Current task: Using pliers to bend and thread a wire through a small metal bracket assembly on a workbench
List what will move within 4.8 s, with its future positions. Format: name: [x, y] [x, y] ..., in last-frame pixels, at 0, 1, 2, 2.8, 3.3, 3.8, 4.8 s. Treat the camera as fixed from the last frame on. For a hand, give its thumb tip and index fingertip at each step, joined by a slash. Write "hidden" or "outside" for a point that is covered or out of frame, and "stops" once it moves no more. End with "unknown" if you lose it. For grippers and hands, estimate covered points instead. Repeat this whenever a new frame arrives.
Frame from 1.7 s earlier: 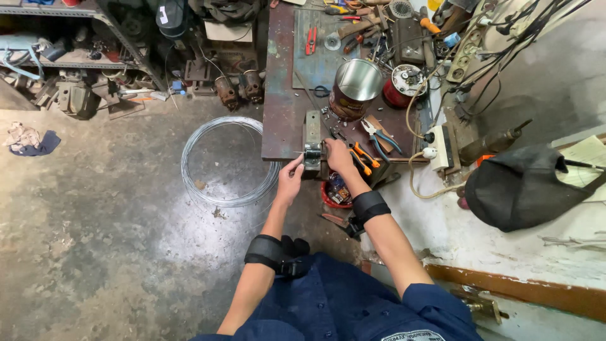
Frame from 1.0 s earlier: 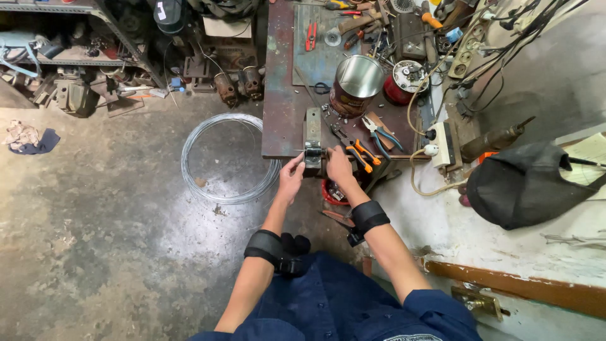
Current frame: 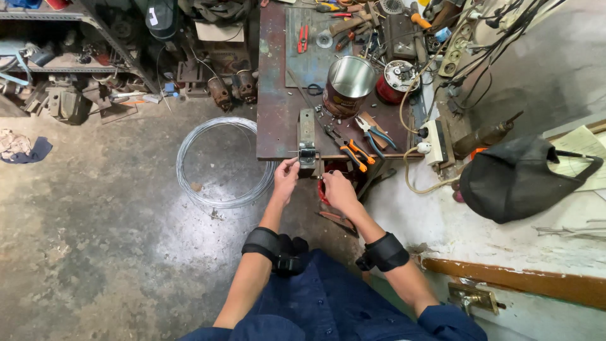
metal crank handle with winding rod: [320, 167] [323, 146] [318, 157] [323, 171] [323, 149] [318, 153] [319, 161]
right hand: [325, 180]/[323, 178] [329, 137]/[328, 138] [320, 155]/[321, 158] [329, 183]/[327, 180] [331, 142]/[330, 140] [321, 148]/[323, 148] [323, 165]/[325, 165]

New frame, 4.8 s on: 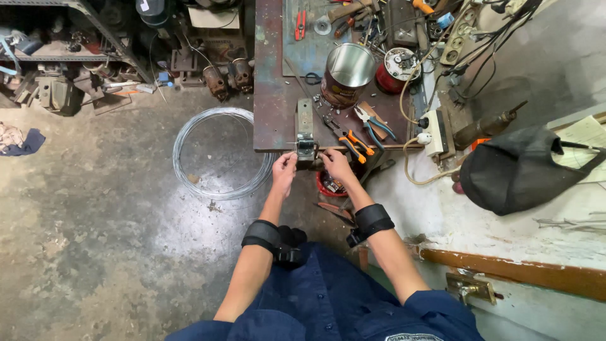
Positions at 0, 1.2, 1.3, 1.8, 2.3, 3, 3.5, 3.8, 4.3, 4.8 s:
metal crank handle with winding rod: [317, 152] [323, 154] [325, 148] [318, 134] [319, 159] [323, 157] [323, 137] [319, 135] [322, 161] [322, 131]
right hand: [321, 155]/[323, 156] [332, 159]/[333, 157] [333, 149]/[335, 149] [325, 121]/[326, 119] [325, 166]/[326, 169] [331, 169]/[330, 173] [331, 128]/[330, 134] [322, 124]/[323, 124] [327, 174]/[326, 172] [327, 118]/[328, 117]

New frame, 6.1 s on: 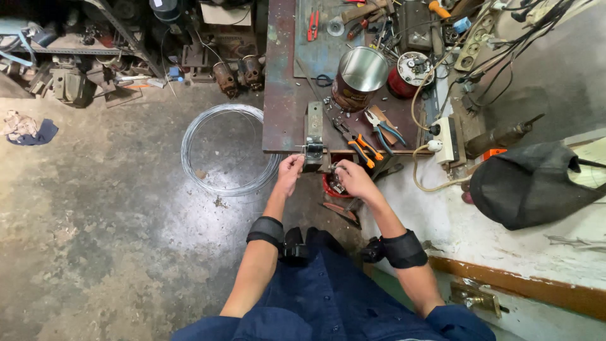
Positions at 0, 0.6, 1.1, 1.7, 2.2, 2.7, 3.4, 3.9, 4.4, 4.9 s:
metal crank handle with winding rod: [329, 158] [328, 139] [329, 158] [334, 132] [330, 154] [334, 145] [327, 143] [332, 151] [330, 137] [330, 158]
right hand: [336, 169]/[335, 172] [332, 129]/[331, 128] [335, 170]/[337, 173] [341, 120]/[341, 121] [332, 157]/[333, 160] [343, 140]/[345, 150] [329, 139]/[325, 147] [340, 154]/[343, 163] [332, 123]/[334, 127] [333, 166]/[336, 172]

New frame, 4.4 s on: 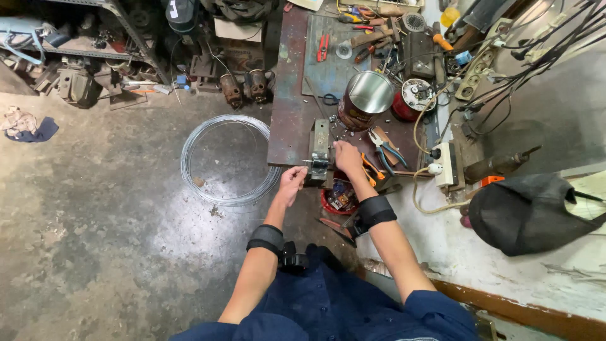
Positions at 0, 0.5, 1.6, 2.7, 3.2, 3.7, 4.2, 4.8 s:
metal crank handle with winding rod: [331, 153] [331, 174] [331, 156] [339, 150] [331, 150] [329, 171] [336, 175] [337, 151]
right hand: [334, 141]/[336, 144] [334, 182]/[337, 188] [334, 149]/[335, 151] [346, 139]/[347, 152] [333, 137]/[334, 143] [333, 175]/[334, 181] [341, 179]/[344, 192] [347, 129]/[347, 143]

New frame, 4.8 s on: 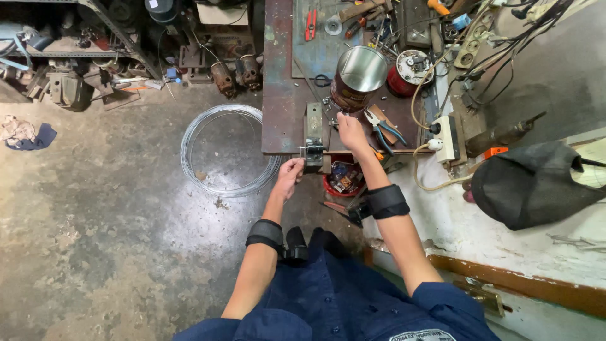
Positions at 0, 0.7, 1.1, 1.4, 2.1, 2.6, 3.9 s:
metal crank handle with winding rod: [330, 135] [326, 160] [332, 148] [326, 133] [330, 156] [327, 134] [328, 156]
right hand: [339, 112]/[340, 127] [331, 162]/[330, 168] [340, 146]/[340, 152] [331, 119]/[333, 119] [336, 164]/[334, 164] [330, 119]/[329, 119] [331, 164]/[332, 168]

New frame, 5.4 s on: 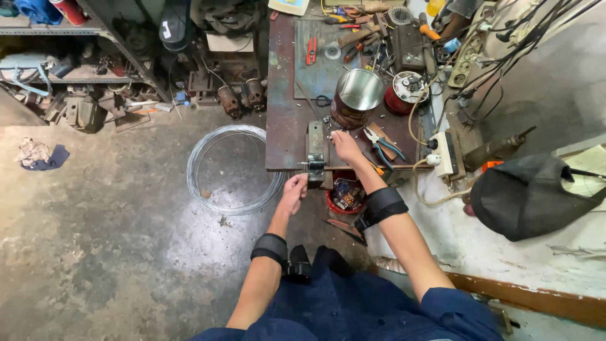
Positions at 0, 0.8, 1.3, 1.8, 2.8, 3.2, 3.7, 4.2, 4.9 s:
metal crank handle with winding rod: [329, 152] [334, 171] [327, 155] [332, 178] [330, 176] stops
left hand: [306, 174]/[308, 176] [308, 176]/[311, 178] [306, 175]/[308, 177] [309, 176]/[311, 178] [308, 174]/[311, 176] [307, 173]/[306, 164] [307, 173]/[305, 163] [307, 175]/[307, 166] [309, 177]/[309, 168]
right hand: [333, 130]/[333, 139] [341, 171]/[341, 182] [329, 142]/[329, 146] [337, 185]/[338, 191] [333, 182]/[335, 189] [329, 172]/[329, 175] [328, 174]/[329, 180] [328, 171]/[328, 171] [331, 174]/[331, 176]

